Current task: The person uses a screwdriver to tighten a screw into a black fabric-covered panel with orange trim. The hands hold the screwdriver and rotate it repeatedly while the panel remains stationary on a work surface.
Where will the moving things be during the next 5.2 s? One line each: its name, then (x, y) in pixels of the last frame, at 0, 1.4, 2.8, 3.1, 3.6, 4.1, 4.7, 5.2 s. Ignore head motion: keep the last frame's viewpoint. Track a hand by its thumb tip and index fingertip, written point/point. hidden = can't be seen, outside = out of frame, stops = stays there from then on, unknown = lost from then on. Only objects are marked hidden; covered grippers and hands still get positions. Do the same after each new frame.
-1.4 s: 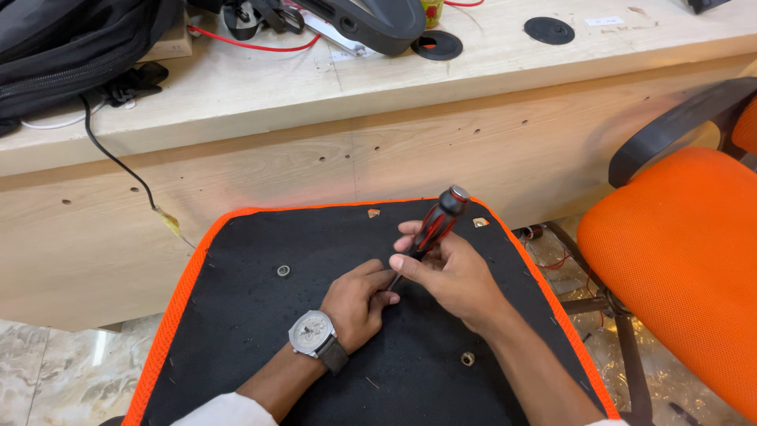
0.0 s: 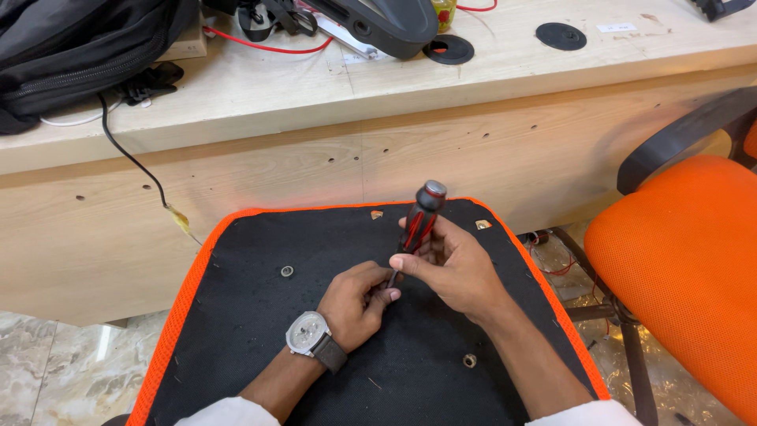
red and black screwdriver: (415, 232) (420, 236) (422, 235) (423, 237) (424, 242) (422, 240) (423, 235) (427, 242)
right hand: (395, 261)/(400, 226) (417, 263)/(406, 215) (412, 257)/(411, 218) (406, 260)/(414, 226) (406, 257)/(410, 221) (405, 251)/(409, 222) (411, 244)/(411, 214) (413, 261)/(408, 229)

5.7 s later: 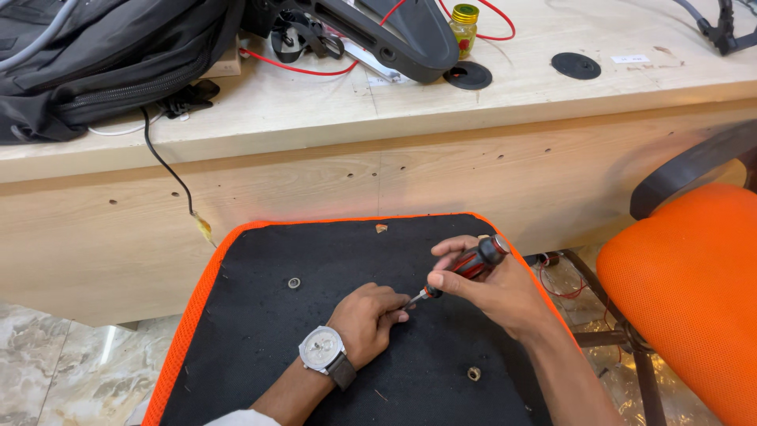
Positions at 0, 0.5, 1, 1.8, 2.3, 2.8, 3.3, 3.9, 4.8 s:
red and black screwdriver: (458, 271) (457, 270) (457, 266) (453, 267) (448, 264) (445, 258) (448, 264) (443, 257) (454, 269)
right hand: (432, 282)/(437, 255) (436, 279)/(443, 262) (442, 277)/(452, 248) (452, 283)/(444, 239) (452, 276)/(448, 229) (453, 273)/(452, 217) (447, 276)/(456, 213) (446, 269)/(445, 225) (440, 279)/(442, 233)

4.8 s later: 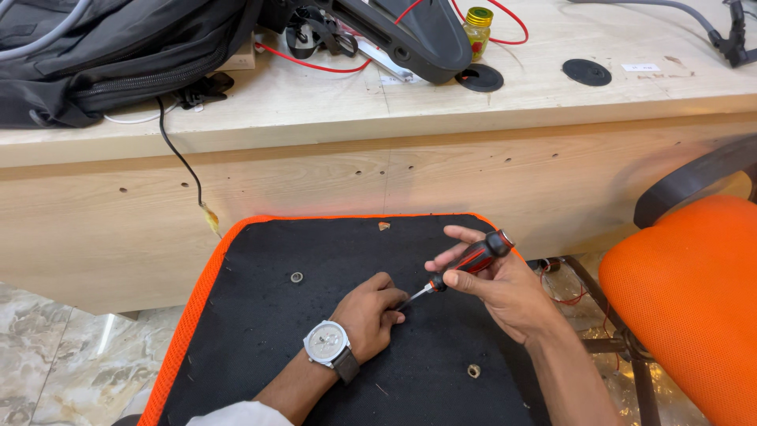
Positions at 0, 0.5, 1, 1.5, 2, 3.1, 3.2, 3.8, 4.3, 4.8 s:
red and black screwdriver: (459, 267) (457, 265) (454, 262) (453, 259) (446, 258) stops
right hand: (445, 276)/(448, 232) (440, 277)/(448, 240) (439, 274)/(445, 237) (438, 266)/(455, 237) (425, 267)/(438, 234) (429, 274)/(435, 238) (424, 274)/(437, 240) (419, 274)/(439, 243) (424, 278)/(433, 247) (431, 275)/(433, 238)

